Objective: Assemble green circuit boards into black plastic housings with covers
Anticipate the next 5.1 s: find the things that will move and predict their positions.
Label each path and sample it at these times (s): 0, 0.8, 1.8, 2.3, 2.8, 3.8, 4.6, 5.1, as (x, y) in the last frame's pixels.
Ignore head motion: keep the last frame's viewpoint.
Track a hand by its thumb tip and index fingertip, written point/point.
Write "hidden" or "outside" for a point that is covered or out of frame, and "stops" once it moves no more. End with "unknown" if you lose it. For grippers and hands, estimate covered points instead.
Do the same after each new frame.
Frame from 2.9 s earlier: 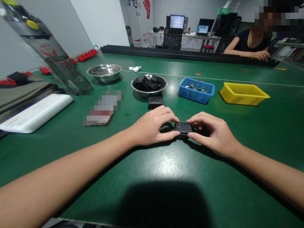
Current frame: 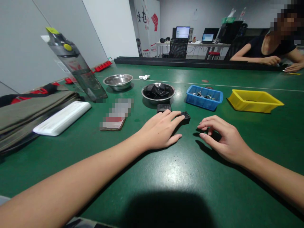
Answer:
closed black plastic housing: (184, 117) (164, 108) stops
steel bowl of black housings: (158, 92) (158, 92) (156, 93) (161, 87) (182, 143) (184, 179) (184, 179) (186, 184)
open black plastic housing: hidden hidden hidden hidden hidden (183, 147) (195, 127) (194, 128)
left hand: (180, 134)/(185, 118) (172, 124)/(166, 106) (166, 127)/(163, 131) (161, 123)/(161, 126) (162, 121)/(158, 125) (160, 123)/(157, 128) (160, 122)/(156, 127) (161, 124)/(159, 129)
right hand: (200, 134)/(196, 130) (200, 134)/(198, 135) (171, 94)/(170, 91) (173, 88)/(171, 84) (186, 116)/(185, 114) (183, 167)/(172, 136) (194, 134)/(197, 129) (171, 151)/(168, 150)

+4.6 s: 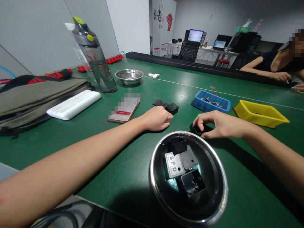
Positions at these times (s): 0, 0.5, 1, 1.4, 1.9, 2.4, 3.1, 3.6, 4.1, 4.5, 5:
steel bowl of black housings: (188, 177) (189, 183) (165, 94) (165, 87) (168, 90) stops
blue bin of circuit boards: (211, 103) (211, 103) (211, 103) (211, 103) (211, 103) (212, 102) (189, 166) (179, 180) stops
green circuit board: hidden hidden hidden hidden hidden hidden (200, 146) (200, 146) (189, 158) (192, 146) (188, 130)
right hand: (200, 138)/(203, 133) (177, 150)/(174, 149) (174, 97)/(175, 92) (169, 81)/(169, 83) (194, 91)/(197, 88) (220, 106)/(222, 100) (200, 133)/(188, 117) (191, 141)/(181, 136) (192, 156)/(189, 159) (196, 142)/(188, 136) (191, 131)/(185, 131)

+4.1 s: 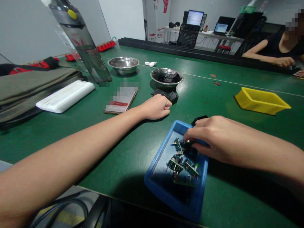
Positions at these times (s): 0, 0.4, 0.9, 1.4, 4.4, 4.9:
blue bin of circuit boards: (179, 167) (179, 167) (179, 167) (180, 166) (204, 82) (204, 82)
green circuit board: (190, 146) (194, 134) (188, 119) hidden hidden hidden
yellow bin of covers: (262, 101) (262, 101) (262, 101) (262, 101) (192, 104) (193, 122)
right hand: (193, 144)/(190, 147) (197, 129)/(189, 124) (191, 119)/(185, 119) (186, 131)/(180, 129) (191, 134)/(183, 125) (190, 128)/(183, 115)

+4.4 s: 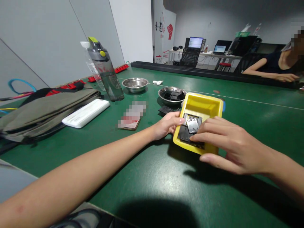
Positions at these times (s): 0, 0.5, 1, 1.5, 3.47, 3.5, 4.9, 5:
yellow bin of covers: (199, 123) (202, 140) (201, 139) (198, 128) hidden hidden hidden (269, 119)
bunch of black plastic covers and frames: hidden hidden (199, 138) (226, 135) (209, 172) stops
right hand: (200, 153)/(191, 143) (198, 145)/(190, 132) (202, 145)/(195, 141) (223, 134)/(218, 138) (216, 152)/(218, 160) (215, 149)/(216, 154) unknown

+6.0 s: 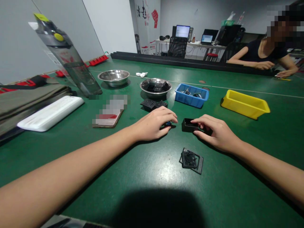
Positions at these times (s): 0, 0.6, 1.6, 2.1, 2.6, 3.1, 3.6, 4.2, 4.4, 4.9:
bunch of black plastic covers and frames: (191, 160) (188, 158) (180, 149) (178, 146) (178, 145) (177, 140) (179, 141) (181, 147) (184, 148) (183, 145)
left hand: (171, 127)/(177, 126) (171, 125)/(175, 116) (179, 157)/(180, 143) (183, 159)/(179, 142) (183, 158)/(178, 142) (177, 148)/(173, 135) (181, 151)/(176, 137) (187, 158)/(181, 143) (183, 157)/(178, 142) (180, 151)/(179, 141)
right hand: (195, 132)/(190, 124) (190, 172)/(184, 156) (184, 164)/(182, 145) (185, 151)/(179, 144) (184, 148)/(181, 147) (204, 117)/(202, 116) (197, 134)/(194, 133) (188, 154)/(186, 147) (209, 126)/(207, 120) (240, 106)/(240, 106)

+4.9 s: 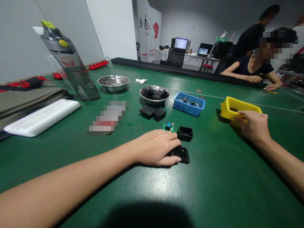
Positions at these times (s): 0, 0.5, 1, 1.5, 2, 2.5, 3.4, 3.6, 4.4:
yellow bin of covers: (240, 110) (225, 130) (201, 168) (200, 167) (207, 170) (207, 170) (208, 172) (208, 172) (208, 164)
bunch of black plastic covers and frames: (181, 154) (185, 141) (196, 157) (192, 152) (198, 152) (198, 152) (199, 151) (201, 150) (204, 154)
left hand: (179, 161)/(177, 150) (180, 147)/(182, 139) (193, 167)/(196, 146) (187, 165)/(186, 164) (192, 167)/(193, 171) (193, 172)/(186, 171) (193, 171)/(186, 171) (194, 172)/(186, 171) (181, 137)/(179, 143)
right hand: (235, 116)/(235, 117) (229, 143)/(222, 146) (216, 186)/(202, 184) (223, 192)/(213, 185) (206, 204)/(193, 193) (206, 201)/(207, 202) (206, 204)/(191, 185) (206, 203)/(191, 182) (213, 198)/(209, 187)

